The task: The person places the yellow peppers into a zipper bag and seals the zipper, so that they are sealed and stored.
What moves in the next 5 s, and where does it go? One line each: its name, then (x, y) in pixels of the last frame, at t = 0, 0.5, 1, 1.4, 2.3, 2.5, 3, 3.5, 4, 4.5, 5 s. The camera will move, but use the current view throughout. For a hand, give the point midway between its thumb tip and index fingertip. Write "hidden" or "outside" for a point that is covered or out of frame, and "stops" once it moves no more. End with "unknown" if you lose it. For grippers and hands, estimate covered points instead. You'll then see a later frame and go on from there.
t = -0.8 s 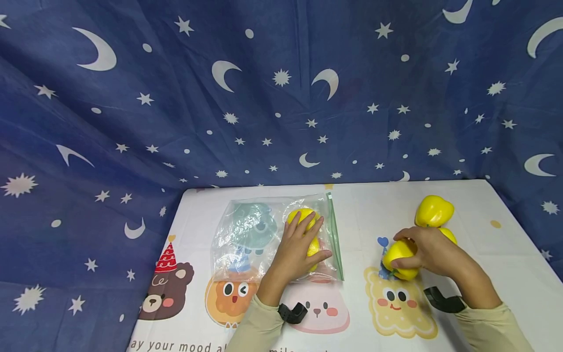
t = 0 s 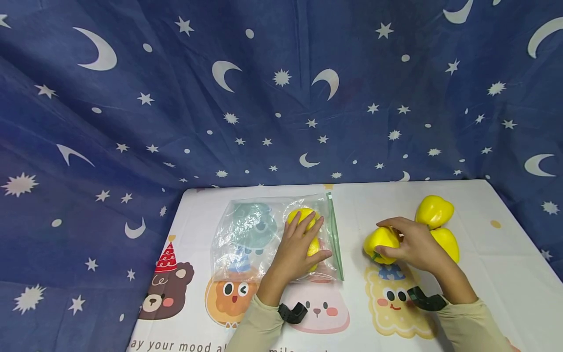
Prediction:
yellow bell pepper: (382, 245) (372, 242) (360, 243) (352, 241) (337, 240) (334, 241) (332, 243) (330, 244) (326, 245) (324, 245) (321, 243)
yellow bell pepper: (310, 250) (310, 250) (310, 250) (310, 250) (310, 250) (310, 250) (309, 251) (308, 251) (304, 251) (302, 250) (294, 250)
right hand: (376, 238) (363, 234) (352, 234) (346, 234) (335, 236) (335, 237) (342, 239) (340, 240) (339, 243) (336, 243) (335, 245)

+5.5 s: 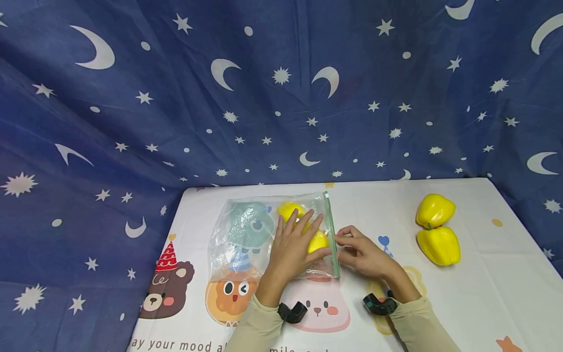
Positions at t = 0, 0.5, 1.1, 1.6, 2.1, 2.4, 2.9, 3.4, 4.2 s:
right hand: (330, 247) (329, 250) (335, 243) (355, 236) (388, 223) (408, 221) (430, 227) (436, 233) (436, 234)

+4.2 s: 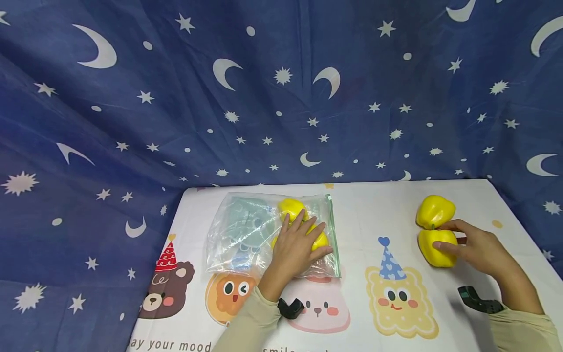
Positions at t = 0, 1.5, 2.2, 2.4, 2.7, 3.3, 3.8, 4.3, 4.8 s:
yellow bell pepper: (438, 247) (398, 234) (383, 229) (378, 229) (371, 227) (357, 225) (349, 225) (344, 226) (341, 226)
right hand: (436, 235) (400, 222) (385, 217) (381, 217) (376, 216) (362, 217) (355, 217) (349, 219) (349, 217)

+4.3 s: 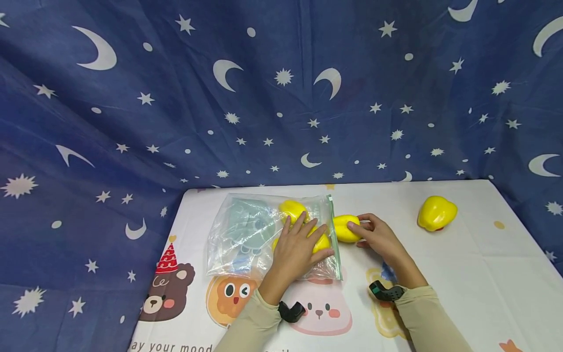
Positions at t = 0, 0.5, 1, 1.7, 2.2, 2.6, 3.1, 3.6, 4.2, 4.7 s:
yellow bell pepper: (346, 228) (343, 228) (342, 227) (338, 226) (333, 225) (325, 222) (320, 219) (319, 218) (316, 216) (314, 216)
right hand: (350, 220) (350, 218) (354, 222) (351, 223) (347, 224) (342, 227) (341, 230) (335, 227) (331, 225) (341, 225)

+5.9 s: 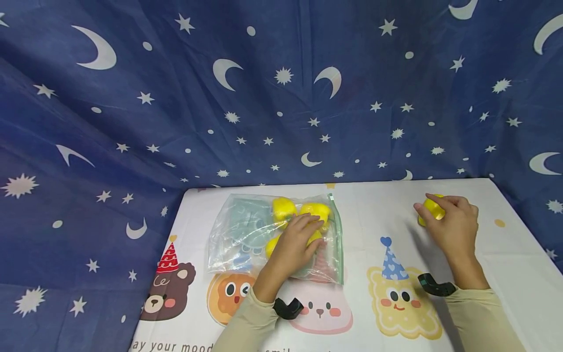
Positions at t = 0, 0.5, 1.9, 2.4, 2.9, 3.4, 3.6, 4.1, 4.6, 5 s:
yellow bell pepper: (435, 209) (436, 211) (435, 210) (423, 212) (409, 214) (390, 216) (379, 218) (354, 229) (344, 234) (335, 236)
right hand: (423, 200) (435, 206) (437, 208) (425, 209) (412, 209) (392, 212) (381, 214) (357, 224) (346, 230) (339, 234)

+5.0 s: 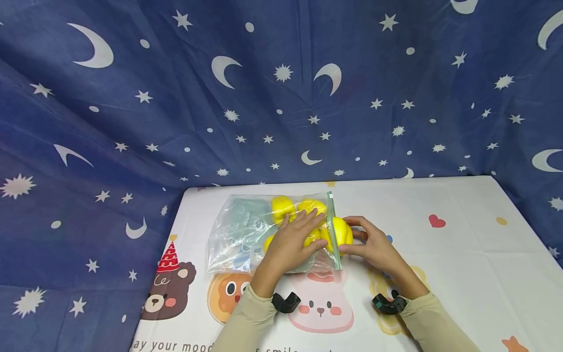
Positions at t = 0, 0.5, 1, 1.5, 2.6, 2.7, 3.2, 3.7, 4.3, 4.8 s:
yellow bell pepper: hidden hidden hidden (285, 230) (276, 235) (275, 235) (276, 240) stops
yellow bell pepper: (336, 235) (331, 240) (326, 243) (321, 244) (315, 244) stops
yellow bell pepper: (271, 244) (270, 246) (265, 248) (260, 249) (251, 252) (249, 252) (245, 250) stops
right hand: (339, 233) (339, 236) (336, 239) (334, 241) (325, 241) (325, 241) (323, 241) (335, 234) (345, 213) (342, 198)

